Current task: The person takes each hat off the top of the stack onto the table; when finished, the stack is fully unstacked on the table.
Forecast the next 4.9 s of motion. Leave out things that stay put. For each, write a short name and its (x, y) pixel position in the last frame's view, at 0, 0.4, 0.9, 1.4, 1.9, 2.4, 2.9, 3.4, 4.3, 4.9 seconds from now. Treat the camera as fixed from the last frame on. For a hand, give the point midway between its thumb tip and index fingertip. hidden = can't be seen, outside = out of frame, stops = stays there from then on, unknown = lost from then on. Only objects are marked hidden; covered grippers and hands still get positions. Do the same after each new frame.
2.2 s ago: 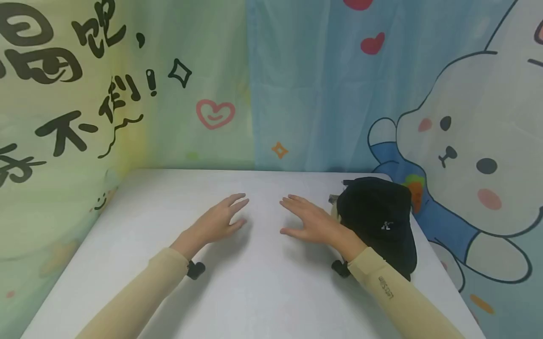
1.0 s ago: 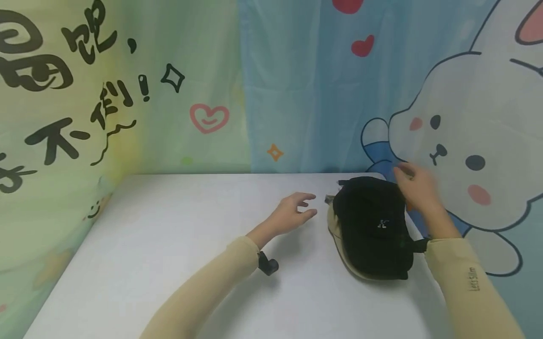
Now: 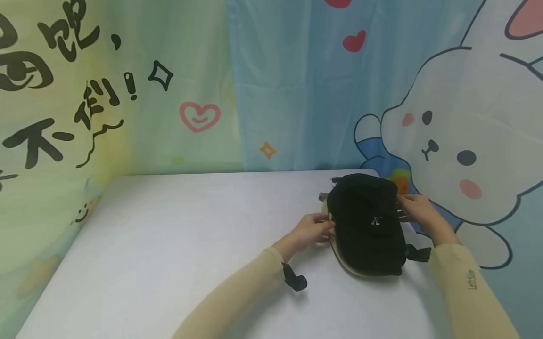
black cap with white X logo: (367, 217) (367, 217) (368, 216) (367, 215) (367, 212) (360, 205) (326, 185) (276, 177) (195, 200) (180, 217)
left hand: (338, 219) (341, 219) (342, 219) (342, 217) (341, 215) (332, 205) (299, 186) (251, 179) (171, 204) (156, 219)
right hand: (398, 195) (398, 196) (396, 195) (400, 194) (400, 189) (395, 181) (364, 161) (313, 154) (236, 173) (221, 191)

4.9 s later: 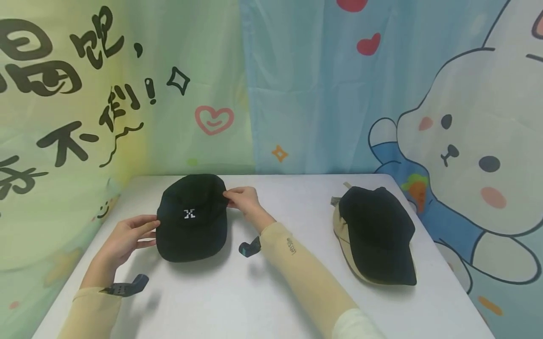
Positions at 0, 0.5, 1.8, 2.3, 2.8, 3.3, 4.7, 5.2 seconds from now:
black cap with white X logo: (193, 217) (186, 224) (189, 233) stops
left hand: (170, 218) (165, 226) (169, 236) (166, 237) (165, 237) (165, 238) (161, 219) (166, 210)
right hand: (233, 192) (228, 201) (229, 209) (227, 211) (226, 212) (226, 212) (230, 208) (231, 206)

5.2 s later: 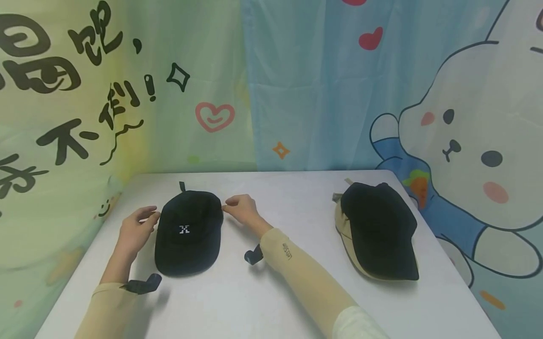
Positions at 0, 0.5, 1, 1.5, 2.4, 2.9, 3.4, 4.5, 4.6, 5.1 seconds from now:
left hand: (167, 208) (170, 205) (180, 200) (190, 195) (211, 189) (227, 187) (248, 182) (306, 194) (308, 196) (318, 201)
right hand: (233, 203) (235, 199) (243, 190) (255, 179) (284, 170) (296, 170) (309, 168) (359, 168) (360, 167) (376, 166)

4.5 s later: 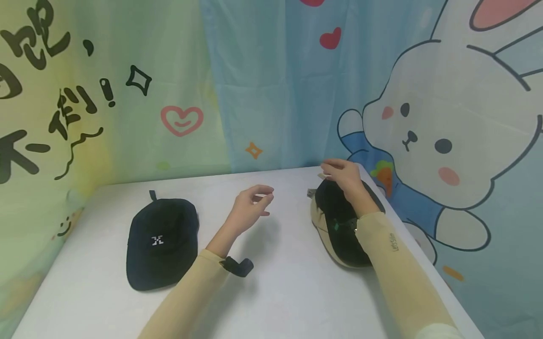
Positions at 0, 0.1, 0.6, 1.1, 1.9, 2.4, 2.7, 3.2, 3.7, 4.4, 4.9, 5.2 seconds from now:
left hand: (280, 192) (282, 194) (292, 198) (306, 208) (324, 228) (333, 235) (338, 236) (343, 234) (343, 234) (338, 235) (347, 232) (348, 233)
right hand: (329, 163) (330, 163) (344, 161) (363, 162) (373, 179) (374, 183) (374, 184) stops

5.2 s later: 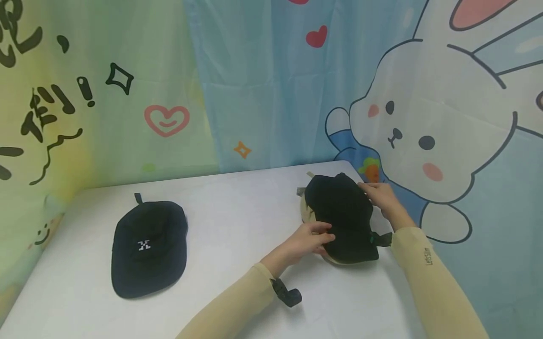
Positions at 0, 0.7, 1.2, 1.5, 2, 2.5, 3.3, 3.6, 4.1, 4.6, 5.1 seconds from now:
left hand: (337, 230) (332, 234) (330, 232) (329, 229) (326, 229) (327, 233) (330, 231) (331, 227) stops

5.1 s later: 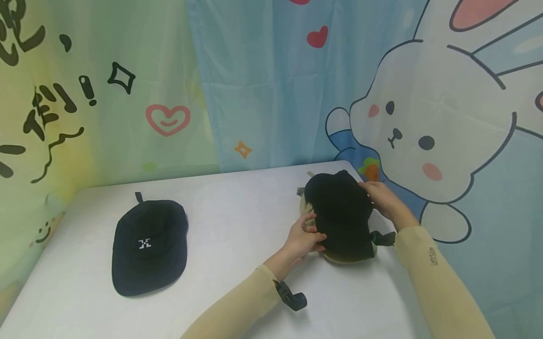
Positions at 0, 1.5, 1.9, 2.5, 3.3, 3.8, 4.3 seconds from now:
plain black cap: (341, 212) (345, 207) (333, 196) (304, 187) (257, 189) (237, 199) (224, 210)
left hand: (327, 224) (327, 219) (313, 210) (284, 200) (239, 203) (219, 213) (207, 224)

